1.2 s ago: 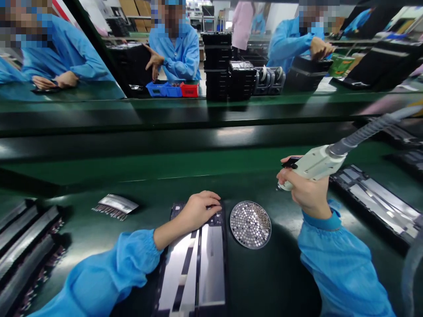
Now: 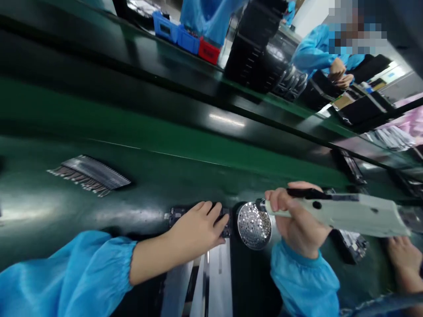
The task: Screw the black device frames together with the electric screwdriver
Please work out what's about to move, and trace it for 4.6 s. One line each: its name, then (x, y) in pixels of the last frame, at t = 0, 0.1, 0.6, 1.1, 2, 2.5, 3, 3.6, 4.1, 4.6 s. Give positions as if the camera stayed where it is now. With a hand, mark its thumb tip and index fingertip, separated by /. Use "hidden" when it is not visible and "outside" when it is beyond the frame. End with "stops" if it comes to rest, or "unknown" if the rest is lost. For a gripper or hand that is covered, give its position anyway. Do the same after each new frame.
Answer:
white electric screwdriver: (340, 214) (314, 217) (288, 213) (288, 214) (315, 205) (309, 200) (310, 201) (295, 241) (283, 243) (281, 252)
black device frame with silver panels: (198, 269) (199, 270) (202, 272) (202, 274) (200, 266) (201, 267) (201, 268) (200, 281) (201, 285) (200, 285)
left hand: (222, 239)/(227, 216) (224, 240)/(228, 216) (231, 242)/(228, 216) (230, 243)/(227, 217) (222, 240)/(229, 222) (226, 242)/(233, 222) (228, 241)/(229, 219) (228, 243)/(227, 214) stops
right hand: (286, 198)/(294, 187) (266, 203)/(272, 193) (249, 205)/(251, 195) (247, 206)/(249, 199) (279, 199)/(284, 188) (276, 197)/(280, 186) (275, 196)/(280, 187) (250, 229)/(251, 216) (243, 234)/(244, 220) (242, 237)/(242, 229)

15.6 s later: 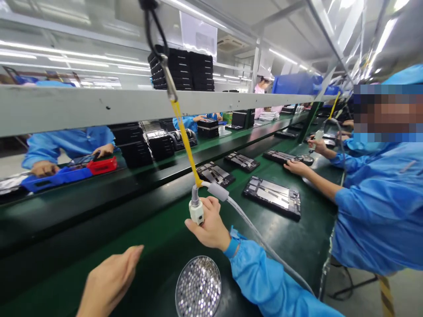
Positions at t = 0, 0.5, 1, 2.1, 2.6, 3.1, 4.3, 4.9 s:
white electric screwdriver: (196, 209) (214, 188) (221, 181) (218, 197) (217, 197) (215, 198) (210, 216) (195, 236)
black device frame with silver panels: (215, 174) (206, 177) (199, 178) outside outside outside outside outside
right hand: (185, 224)/(189, 215) (207, 194)/(207, 187) (212, 189)/(213, 181) (204, 205)/(210, 194) (203, 204)/(208, 195) (202, 205)/(206, 195) (191, 228)/(195, 215) (183, 250)/(182, 242)

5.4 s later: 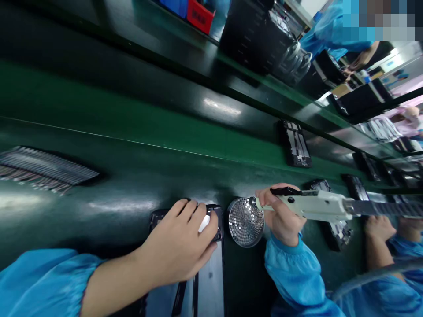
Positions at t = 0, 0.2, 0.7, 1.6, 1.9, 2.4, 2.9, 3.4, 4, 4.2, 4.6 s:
white electric screwdriver: (311, 205) (311, 206) (326, 244) (300, 233) (295, 230) (292, 228) (325, 213) (312, 203) (308, 201) (347, 236) (317, 290)
black device frame with silver panels: (186, 273) (185, 274) (192, 278) (195, 279) (196, 280) (198, 283) (190, 273) (185, 275) (189, 274) (192, 278) (196, 279)
left hand: (216, 242)/(213, 218) (209, 239)/(215, 216) (216, 243)/(219, 215) (217, 240)/(219, 214) (218, 240)/(219, 214) (219, 241)/(219, 214) (217, 239)/(225, 217) (215, 240)/(224, 218) (215, 239)/(214, 208) (213, 237)/(205, 203) (217, 240)/(208, 203)
right hand: (270, 196)/(277, 189) (269, 195)/(275, 189) (265, 224)/(269, 207) (246, 217)/(250, 205) (244, 216)/(247, 204) (238, 212)/(243, 208) (285, 203)/(291, 192) (270, 194)/(276, 186) (267, 193)/(273, 186) (285, 213)/(293, 195) (241, 253)/(243, 237)

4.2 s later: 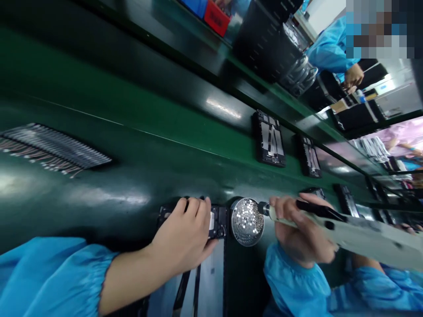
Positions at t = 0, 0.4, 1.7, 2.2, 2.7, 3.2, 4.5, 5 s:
white electric screwdriver: (350, 235) (329, 277) (302, 262) (380, 253) (379, 234) (359, 202) (363, 226) (306, 201)
black device frame with silver panels: (188, 273) (189, 276) (191, 267) (186, 281) (190, 283) (186, 236) hidden (185, 249)
left hand: (215, 233)/(209, 199) (219, 236)/(212, 200) (213, 313)/(217, 291) (220, 284)/(212, 254) (216, 266)/(204, 249) (193, 263)/(207, 243) unknown
right hand: (291, 212)/(301, 196) (252, 245)/(257, 229) (242, 238)/(247, 230) (315, 225)/(332, 213) (321, 210)/(334, 201) (326, 189)/(338, 181) (313, 205)/(323, 198) (272, 193)/(280, 185)

